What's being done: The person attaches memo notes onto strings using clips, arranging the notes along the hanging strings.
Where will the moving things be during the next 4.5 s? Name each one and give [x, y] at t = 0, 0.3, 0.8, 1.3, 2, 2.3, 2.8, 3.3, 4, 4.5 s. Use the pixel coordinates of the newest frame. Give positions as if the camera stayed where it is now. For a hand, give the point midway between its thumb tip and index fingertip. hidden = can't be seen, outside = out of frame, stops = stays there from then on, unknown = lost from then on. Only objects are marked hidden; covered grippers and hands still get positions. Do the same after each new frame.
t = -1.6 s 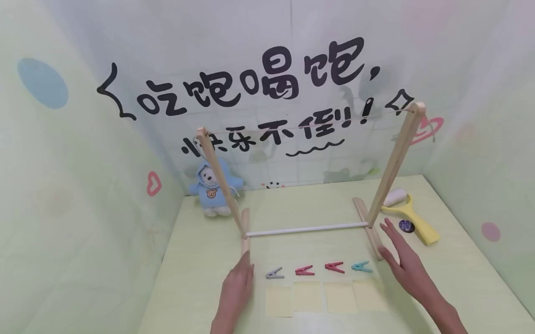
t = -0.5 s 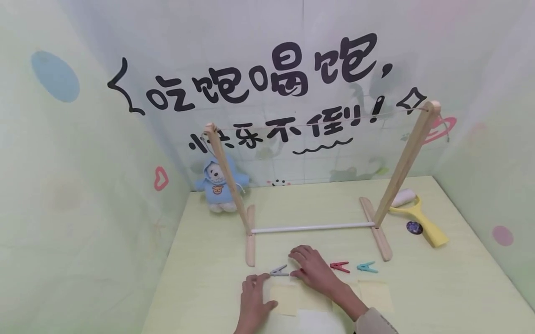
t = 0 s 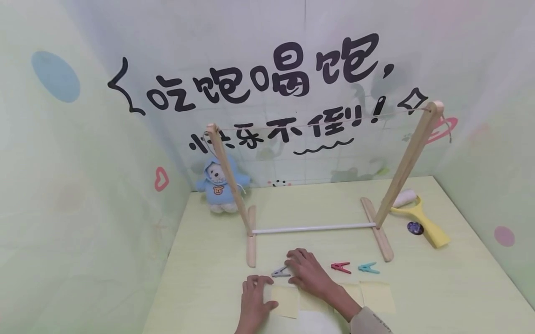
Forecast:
gray clothespin: [281, 273] [281, 273] [282, 272] [284, 264] [290, 246] [297, 218] [292, 169] [282, 123] [277, 119] [269, 124]
yellow memo note: [285, 302] [285, 302] [284, 300] [282, 296] [281, 288] [281, 261] [282, 193] [279, 151] [274, 144] [270, 143]
left hand: [277, 295] [277, 297] [276, 297] [274, 295] [274, 284] [273, 258] [273, 195] [267, 147] [261, 137] [258, 136]
right hand: [288, 274] [289, 275] [290, 272] [287, 263] [292, 245] [300, 218] [296, 168] [285, 119] [277, 112] [268, 118]

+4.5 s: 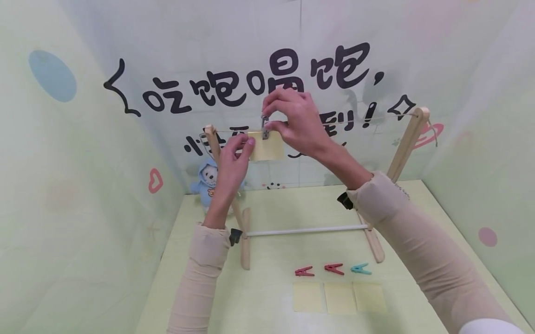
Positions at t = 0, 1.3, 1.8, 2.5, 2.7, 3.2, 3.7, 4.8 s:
left hand: [255, 139] [257, 150] [273, 202] [296, 286] [299, 291] stops
right hand: [264, 121] [354, 153] [373, 192] [357, 215] [341, 230] [311, 264] [309, 273] [313, 269]

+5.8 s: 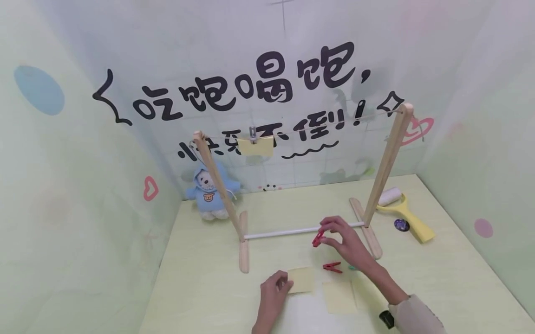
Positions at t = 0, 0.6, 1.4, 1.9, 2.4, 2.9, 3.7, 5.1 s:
red clothespin: [318, 238] [328, 191] [313, 127] [306, 123] [301, 129] [299, 131] stops
yellow memo note: [300, 280] [303, 219] [300, 156] [299, 149] [299, 149] [298, 151] [298, 147] [295, 146]
left hand: [294, 281] [292, 219] [287, 158] [287, 150] [286, 149] [286, 151] [288, 158] [326, 282]
right hand: [321, 239] [334, 192] [318, 121] [308, 117] [301, 124] [298, 124] [355, 142] [381, 243]

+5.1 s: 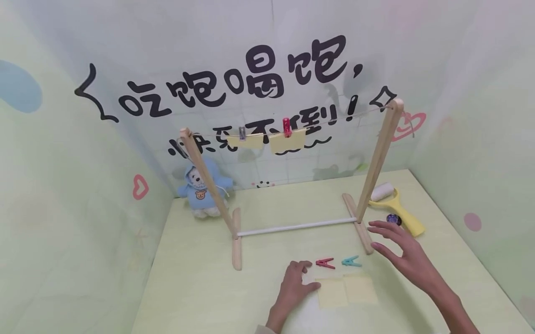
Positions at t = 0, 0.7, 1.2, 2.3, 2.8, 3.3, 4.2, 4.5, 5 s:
red clothespin: [325, 263] [325, 263] [325, 263] [328, 259] [334, 256] [339, 244] [345, 154] [343, 123] [336, 110]
yellow memo note: [332, 292] [332, 292] [330, 292] [329, 289] [328, 287] [325, 273] [328, 181] [328, 157] [330, 145]
left hand: [319, 277] [322, 289] [321, 290] [318, 287] [318, 287] [317, 272] [316, 180] [316, 157] [317, 144]
right hand: [373, 240] [332, 258] [333, 266] [336, 262] [338, 254] [342, 242] [351, 150] [349, 118] [339, 101]

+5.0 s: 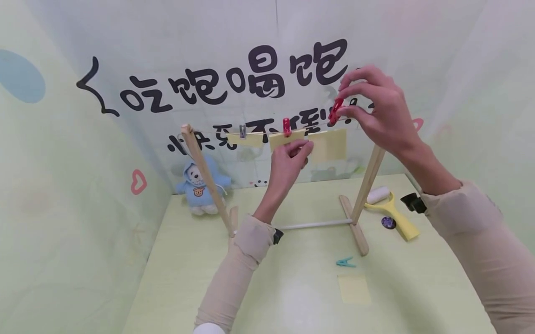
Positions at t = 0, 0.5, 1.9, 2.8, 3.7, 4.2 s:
red clothespin: [335, 111] [330, 117] [324, 122] stops
left hand: [315, 145] [316, 138] [316, 148] [330, 264] [343, 283] [343, 287]
right hand: [339, 103] [331, 111] [375, 165] [406, 235] [370, 249] [356, 263]

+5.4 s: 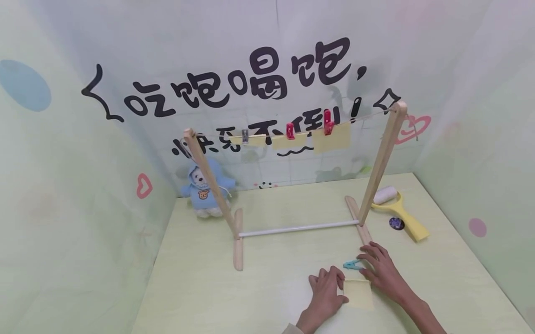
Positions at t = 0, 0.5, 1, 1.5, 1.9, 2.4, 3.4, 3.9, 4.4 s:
turquoise clothespin: [353, 265] [355, 262] [362, 259] [368, 243] [379, 195] [383, 142] [373, 109] [371, 111] [369, 112]
yellow memo note: [359, 294] [357, 291] [358, 287] [357, 274] [358, 210] [365, 160] [369, 135] stops
left hand: [350, 290] [349, 292] [350, 290] [347, 271] [347, 211] [354, 160] [356, 134] stops
right hand: [361, 266] [364, 262] [366, 255] [373, 242] [390, 195] [394, 136] [380, 103] [376, 106] [372, 108]

